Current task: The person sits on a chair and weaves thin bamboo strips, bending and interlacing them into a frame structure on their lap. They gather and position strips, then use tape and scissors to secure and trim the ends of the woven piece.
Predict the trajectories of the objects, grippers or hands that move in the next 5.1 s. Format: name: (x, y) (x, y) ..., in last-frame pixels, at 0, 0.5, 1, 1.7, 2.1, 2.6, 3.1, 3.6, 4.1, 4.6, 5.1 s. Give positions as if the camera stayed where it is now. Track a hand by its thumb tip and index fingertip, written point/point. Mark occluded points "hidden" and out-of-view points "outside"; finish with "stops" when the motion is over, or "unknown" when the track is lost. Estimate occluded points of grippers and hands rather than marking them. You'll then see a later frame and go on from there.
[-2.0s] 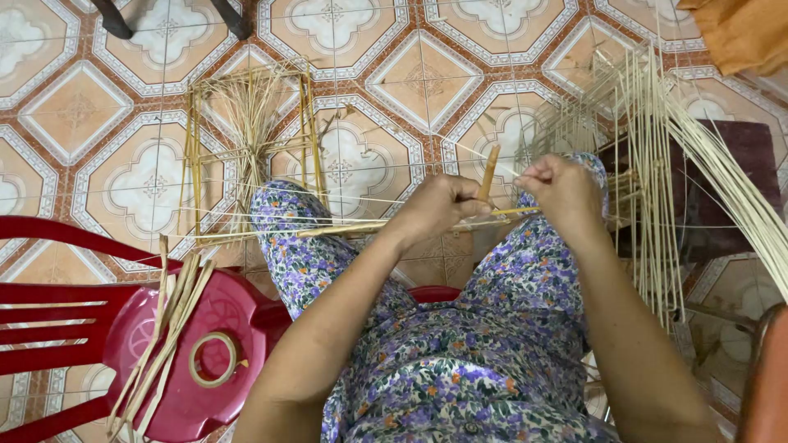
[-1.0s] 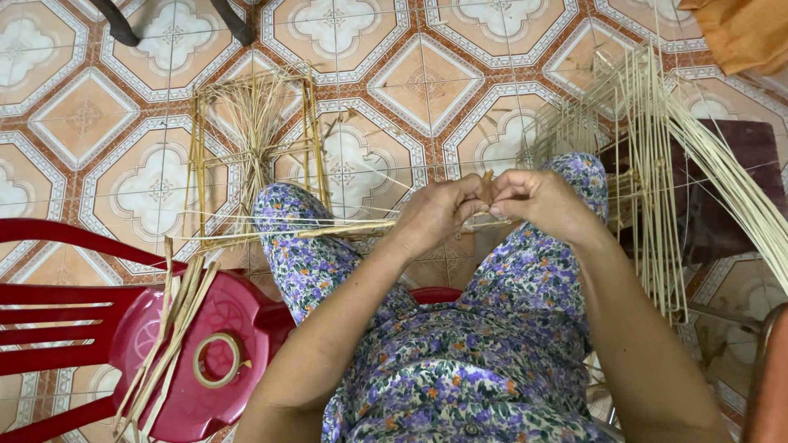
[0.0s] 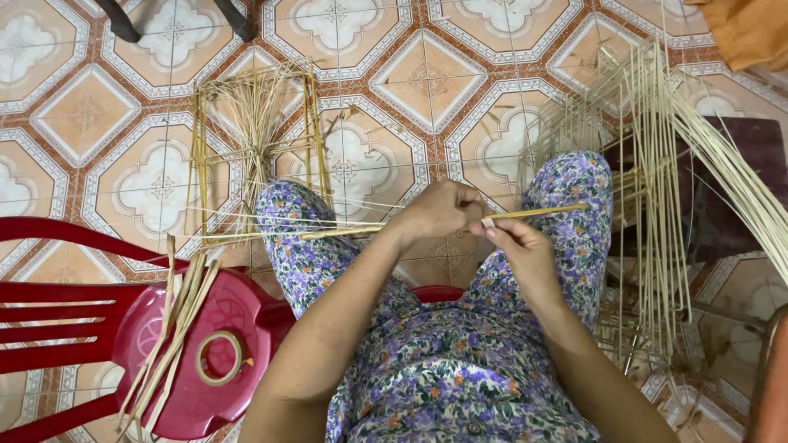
bamboo rod with thin strands bound on: (458, 220) (458, 220) (457, 221) (459, 221) (455, 223) (463, 225) (456, 226) (455, 228) (416, 226) (446, 213) (441, 220)
short flat wrapping strip: (489, 223) (498, 174) (506, 226) (503, 219) (504, 225) (505, 229) (508, 224) (515, 203) hidden hidden hidden
left hand: (483, 218)/(485, 213) (498, 206)/(487, 219) (487, 224)/(499, 215) (499, 207)/(490, 213) (518, 215)/(518, 215) (539, 214)/(540, 220) (488, 179)/(488, 189) (506, 216)/(506, 211) (495, 196)/(492, 187) (301, 188)/(298, 167) (172, 291)/(162, 298)
right hand: (494, 231)/(490, 220) (539, 215)/(514, 224) (522, 236)/(512, 241) (504, 229)/(500, 223) (511, 238)/(504, 242) (509, 244)/(502, 248) (525, 230)/(514, 241) (565, 191)/(555, 183) (521, 198)/(527, 202) (531, 198)/(537, 207) (533, 200)/(536, 207)

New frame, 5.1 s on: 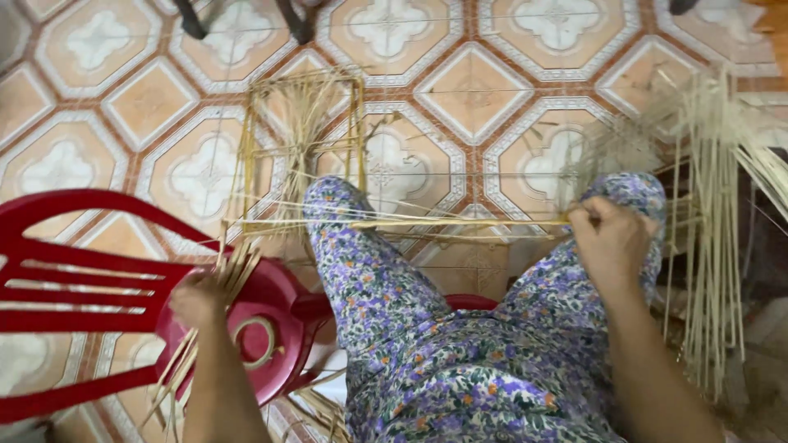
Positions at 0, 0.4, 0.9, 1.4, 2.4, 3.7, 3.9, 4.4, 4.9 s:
bamboo rod with thin strands bound on: (480, 223) (473, 225) (475, 224) (478, 223) (455, 225) (433, 232) stops
long flat pale strip: hidden hidden (195, 295) (383, 236) (533, 222) (581, 212) (579, 206) (583, 235) (573, 235)
left hand: (208, 272)/(199, 278) (211, 284)/(204, 287) (191, 294)/(185, 298) (364, 245)/(372, 240) (547, 210)/(544, 212) (535, 216)/(534, 224) (537, 234)/(542, 224) (538, 222)/(540, 222) (544, 223)/(540, 225)
right hand: (578, 209)/(580, 216) (567, 209)/(569, 215) (572, 207)/(574, 212) (572, 204)/(572, 205) (593, 198)/(579, 193) (564, 210)/(574, 208) (559, 206)/(565, 201) (595, 242)/(584, 236) (584, 244)/(578, 239)

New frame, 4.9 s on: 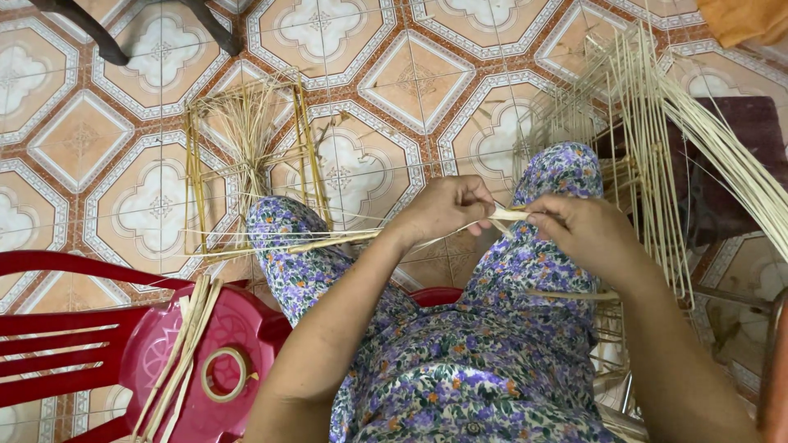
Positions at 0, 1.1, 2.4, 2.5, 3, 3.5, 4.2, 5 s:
bamboo rod with thin strands bound on: (379, 233) (392, 235) (395, 235) (396, 234) (402, 231) (402, 229) (412, 232) (406, 236)
long flat pale strip: (523, 217) (653, 222) (514, 239) (542, 230) (507, 202) (533, 234) (490, 172) (487, 142)
left hand: (493, 210)/(491, 212) (494, 210)/(494, 216) (491, 232)/(506, 215) (507, 229)/(508, 216) (504, 207)/(498, 221) (492, 230)/(509, 209) (500, 203)/(501, 216) (500, 201)/(497, 209)
right hand: (535, 224)/(530, 220) (531, 215)/(535, 210) (523, 248)/(505, 255) (542, 218)/(517, 225) (518, 237)/(520, 204) (549, 241)/(533, 254) (601, 204)/(593, 191) (689, 230)/(695, 233)

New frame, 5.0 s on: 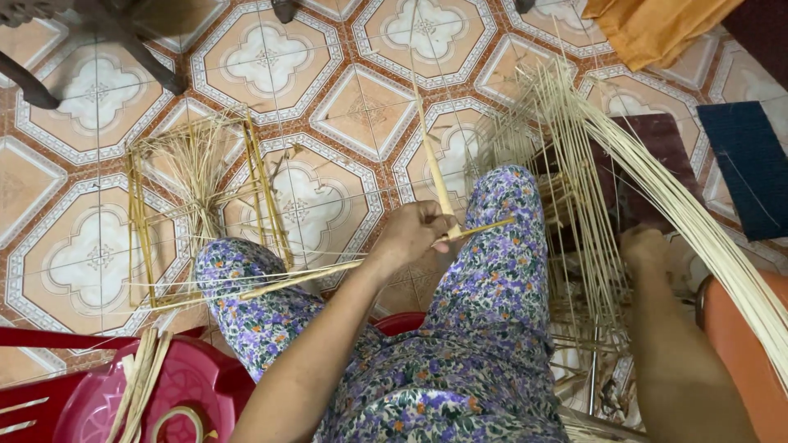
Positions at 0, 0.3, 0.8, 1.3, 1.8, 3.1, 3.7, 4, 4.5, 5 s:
long flat pale strip: (433, 166) (431, 163) (422, 156) (411, 124) (424, 154) (417, 124) (417, 176) (429, 167) (425, 170) (428, 155)
thin bamboo strand: hidden hidden (646, 138) (604, 187) (556, 243) (461, 237) (509, 227) (538, 221) (596, 208) (564, 206)
left hand: (451, 221)/(450, 229) (452, 222)/(450, 226) (445, 220)/(445, 221) (449, 220)/(452, 211) (456, 214)/(461, 214) (457, 219)/(462, 220) stops
right hand: (626, 230)/(631, 232) (609, 211)/(619, 196) (652, 138)/(648, 139) (771, 159)/(745, 170) (532, 242)/(516, 242) (464, 269)/(459, 270) (671, 224)/(668, 219) unknown

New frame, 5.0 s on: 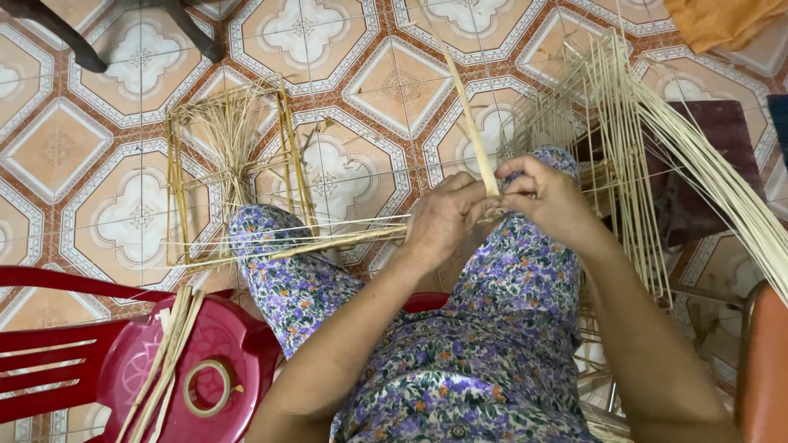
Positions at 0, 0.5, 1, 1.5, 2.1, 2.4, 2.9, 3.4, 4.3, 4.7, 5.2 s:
long flat pale strip: (472, 126) (483, 162) (507, 227) (590, 142) (508, 235) (552, 113) (499, 217) (501, 229) (544, 231) (563, 154) (520, 178)
thin bamboo strand: (616, 185) (611, 184) (604, 183) (630, 175) (612, 179) (646, 168) (617, 179) (610, 184) hidden hidden hidden
left hand: (491, 209)/(495, 196) (487, 200)/(474, 188) (484, 220)/(492, 214) (501, 201)/(489, 216) (486, 211)/(495, 208) (505, 204)/(499, 210) (500, 201)/(494, 218) (539, 204)/(531, 207) (495, 188)/(494, 173) (506, 206)/(488, 205) (512, 204)/(490, 210)
right hand: (502, 199)/(496, 178) (520, 229)/(516, 217) (522, 225)/(512, 233) (580, 174)/(537, 179) (527, 224)/(516, 229) (595, 176)/(554, 186) (501, 221)/(491, 212) (507, 236)/(494, 247) (554, 224)/(532, 233) (583, 157)/(542, 156) (518, 230)/(525, 198)

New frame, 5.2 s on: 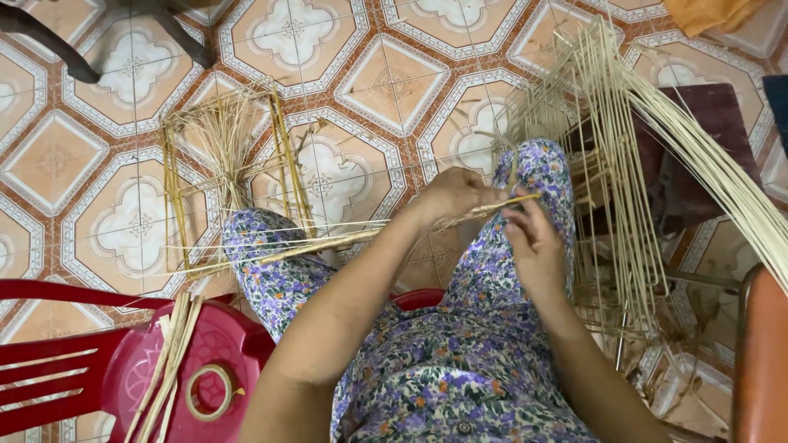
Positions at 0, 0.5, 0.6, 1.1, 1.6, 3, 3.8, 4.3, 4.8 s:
long flat pale strip: (512, 172) (507, 208) (521, 221) (557, 161) (532, 196) (538, 198) (532, 182) (545, 40) (575, 106)
thin bamboo strand: hidden hidden hidden hidden (745, 190) hidden (599, 191) (587, 198) (540, 201)
left hand: (505, 199)/(483, 205) (495, 190)/(485, 201) (490, 209)/(481, 201) (499, 207)/(502, 197) (501, 189)/(497, 204) (508, 197)/(511, 205) (505, 190)/(484, 140) (522, 114)/(541, 135) (504, 220)/(501, 197)
right hand: (511, 225)/(517, 193) (512, 217)/(511, 211) (531, 226)/(521, 229) (571, 158)/(536, 148) (736, 184)/(742, 180) outside (627, 201)/(610, 186) (619, 210)/(606, 202) (591, 199)/(580, 198)

